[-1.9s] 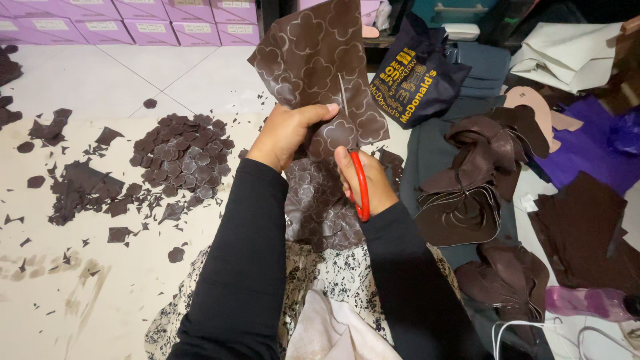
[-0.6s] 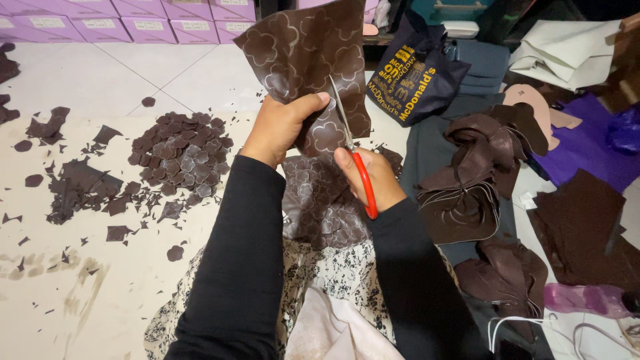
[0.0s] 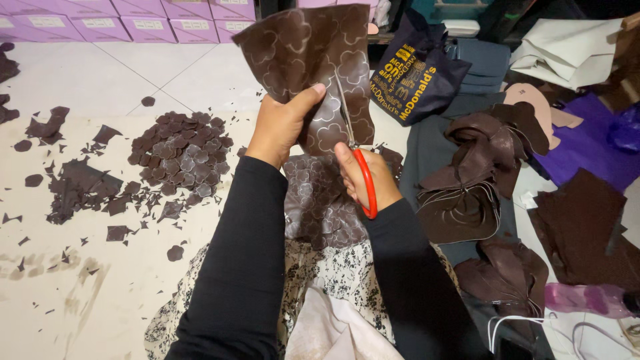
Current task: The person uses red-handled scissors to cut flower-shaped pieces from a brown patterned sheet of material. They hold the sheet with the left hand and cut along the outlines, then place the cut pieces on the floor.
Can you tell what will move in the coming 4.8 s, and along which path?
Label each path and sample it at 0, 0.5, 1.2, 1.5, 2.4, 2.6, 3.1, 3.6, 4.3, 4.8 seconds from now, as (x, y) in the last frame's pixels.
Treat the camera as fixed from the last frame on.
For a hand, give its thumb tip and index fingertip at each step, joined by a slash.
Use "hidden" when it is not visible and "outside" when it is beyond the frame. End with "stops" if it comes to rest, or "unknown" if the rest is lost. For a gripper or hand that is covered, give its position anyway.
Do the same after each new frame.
red-handled scissors: (353, 145) (360, 144) (359, 144) (362, 145) (364, 143) (364, 143) (364, 147) (365, 141) stops
brown flower-patterned sheet: (315, 72) (327, 74) (330, 77) (332, 79) (331, 73) (330, 71) (329, 72) (331, 82) (334, 94) (332, 90)
left hand: (319, 90)/(317, 80) (332, 94)/(331, 88) (336, 97)/(336, 87) (333, 97)/(331, 85) (333, 93)/(325, 71) (333, 92)/(324, 74) (334, 92)/(328, 73) (336, 102)/(335, 89) (339, 111)/(338, 100) (324, 94)/(320, 86)
right hand: (340, 146)/(349, 173) (341, 157)/(345, 164) (341, 153)/(345, 165) (344, 154)/(343, 159) (347, 152)/(348, 163) (346, 151)/(349, 163) (343, 148)/(347, 163) (349, 147)/(349, 156) (356, 142)/(350, 158) (356, 145)/(351, 158)

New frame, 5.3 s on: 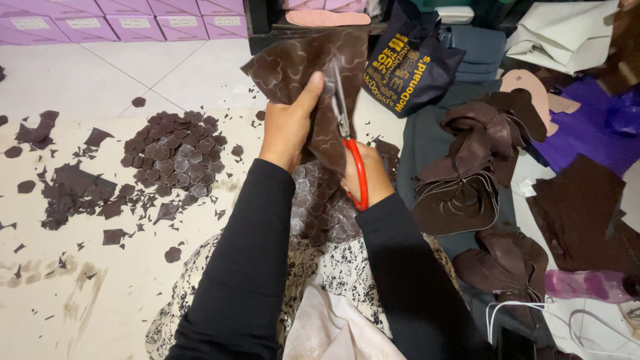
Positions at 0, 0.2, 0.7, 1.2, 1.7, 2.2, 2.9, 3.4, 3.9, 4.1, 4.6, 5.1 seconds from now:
red-handled scissors: (347, 136) (341, 140) (345, 139) (350, 135) (352, 135) (347, 137) (350, 134) (353, 133) (354, 132) (358, 132) stops
brown flower-patterned sheet: (317, 86) (315, 87) (320, 88) (325, 92) (326, 94) (319, 92) (322, 95) (324, 96) (324, 97) (327, 99) (324, 103) (315, 104)
left hand: (317, 81)/(319, 81) (315, 81)/(320, 79) (328, 80)/(324, 76) (334, 86)/(329, 78) (334, 88)/(328, 79) (329, 86)/(325, 80) (332, 88)/(327, 80) (334, 91)/(332, 82) (336, 94)/(336, 86) (340, 96)/(337, 87) (342, 100)/(341, 92) (336, 105)/(335, 97)
right hand: (346, 144)/(336, 157) (329, 150)/(327, 161) (330, 152)/(331, 157) (345, 137)/(333, 146) (347, 139)/(339, 150) (344, 144)/(332, 154) (347, 142)/(337, 156) (346, 143)/(341, 159) (346, 137)/(338, 150) (349, 138)/(338, 150) (351, 137)/(350, 156) (343, 135)/(348, 152)

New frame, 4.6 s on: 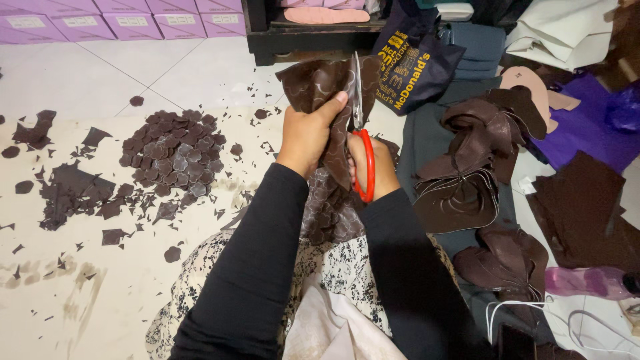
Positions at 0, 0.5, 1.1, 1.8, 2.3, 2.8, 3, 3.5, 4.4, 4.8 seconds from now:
red-handled scissors: (360, 128) (359, 128) (364, 127) (396, 118) (418, 117) (397, 118) (359, 135) (350, 139) (343, 139) (341, 139)
brown flower-patterned sheet: (324, 101) (314, 102) (310, 100) (341, 98) (367, 96) (331, 58) (294, 49) (267, 42) (299, 47) (297, 47)
left hand: (342, 98)/(340, 90) (336, 103)/(334, 95) (328, 105)/(328, 100) (321, 98)/(330, 93) (338, 122)/(347, 126) (323, 97)/(325, 96) (310, 86)/(307, 80) (291, 75)/(284, 69) (313, 84)/(306, 77) (311, 83)/(304, 70)
right hand: (351, 135)/(350, 154) (343, 133)/(347, 150) (346, 127)/(356, 157) (357, 128)/(364, 120) (375, 128)/(381, 103) (368, 129)/(374, 138) (338, 143)/(343, 154) (333, 145)/(340, 166) (331, 140)/(338, 168) (332, 139)/(335, 169)

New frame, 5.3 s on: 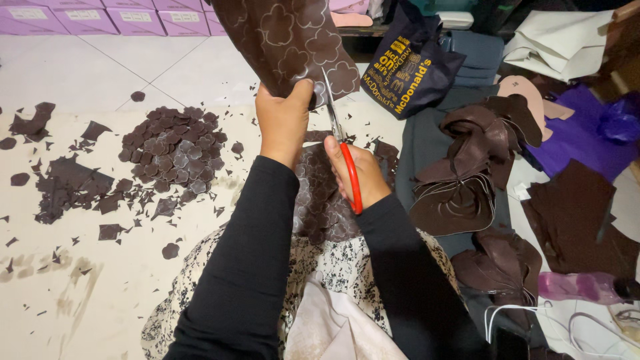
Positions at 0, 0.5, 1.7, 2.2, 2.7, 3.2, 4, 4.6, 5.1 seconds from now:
red-handled scissors: (341, 141) (341, 143) (349, 140) (351, 138) (349, 137) (353, 137) stops
brown flower-patterned sheet: (292, 46) (294, 45) (318, 55) (326, 60) (325, 60) (332, 61) (329, 67) (323, 57) (333, 63)
left hand: (307, 81)/(300, 68) (307, 82)/(301, 68) (325, 90)/(321, 79) (329, 91)/(328, 86) (320, 80)/(321, 77) (328, 83)/(326, 82) (322, 97)/(327, 90) (322, 79)/(322, 70) (332, 87)/(334, 81)
right hand: (331, 139)/(337, 170) (327, 141)/(335, 170) (337, 141)/(345, 169) (342, 136)/(349, 169) (339, 137)/(345, 167) (341, 133)/(347, 166) (343, 141)/(347, 159) (336, 141)/(345, 164) (345, 132)/(349, 164)

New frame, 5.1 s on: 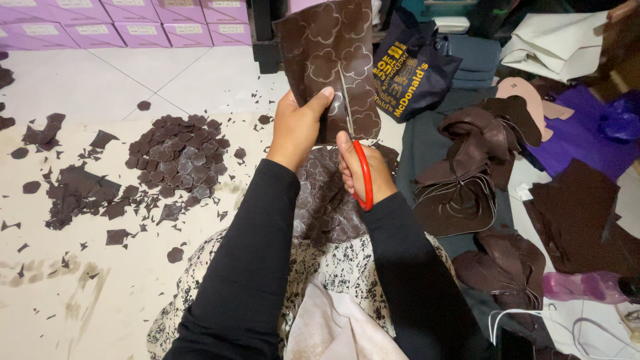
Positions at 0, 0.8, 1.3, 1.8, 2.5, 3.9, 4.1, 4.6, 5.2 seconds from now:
red-handled scissors: (353, 139) (349, 144) (347, 143) (356, 140) (354, 140) (361, 144) (365, 145) (360, 143) (358, 147)
brown flower-patterned sheet: (330, 68) (334, 76) (332, 75) (333, 75) (330, 79) (335, 89) (341, 87) (332, 83) (328, 80)
right hand: (343, 135)/(347, 166) (324, 153)/(349, 173) (326, 148)/(350, 173) (349, 134)/(339, 164) (335, 154)/(340, 171) (340, 152)/(336, 168) (350, 146)/(341, 162) (341, 153)/(341, 168) (340, 150)/(342, 169)

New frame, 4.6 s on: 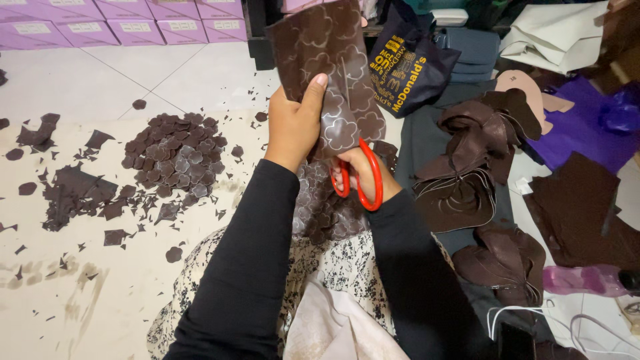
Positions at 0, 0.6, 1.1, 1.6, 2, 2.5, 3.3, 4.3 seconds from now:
red-handled scissors: (358, 139) (356, 143) (358, 143) (344, 139) (340, 141) (347, 138) (344, 138) (339, 141)
brown flower-patterned sheet: (329, 78) (325, 76) (328, 79) (313, 83) (313, 86) (317, 90) (314, 94) (313, 107)
left hand: (322, 78)/(322, 82) (322, 76)/(324, 77) (325, 81)/(327, 83) (307, 82)/(305, 75) (312, 81)/(311, 71) (321, 84)/(318, 78) (317, 91)/(321, 95) (312, 82)/(310, 73)
right hand: (339, 149)/(339, 165) (338, 147)/(340, 166) (340, 147)/(344, 165) (333, 158)/(346, 146) (335, 160)/(351, 160) (337, 150)/(339, 170) (333, 148)/(334, 164) (333, 155)/(334, 169)

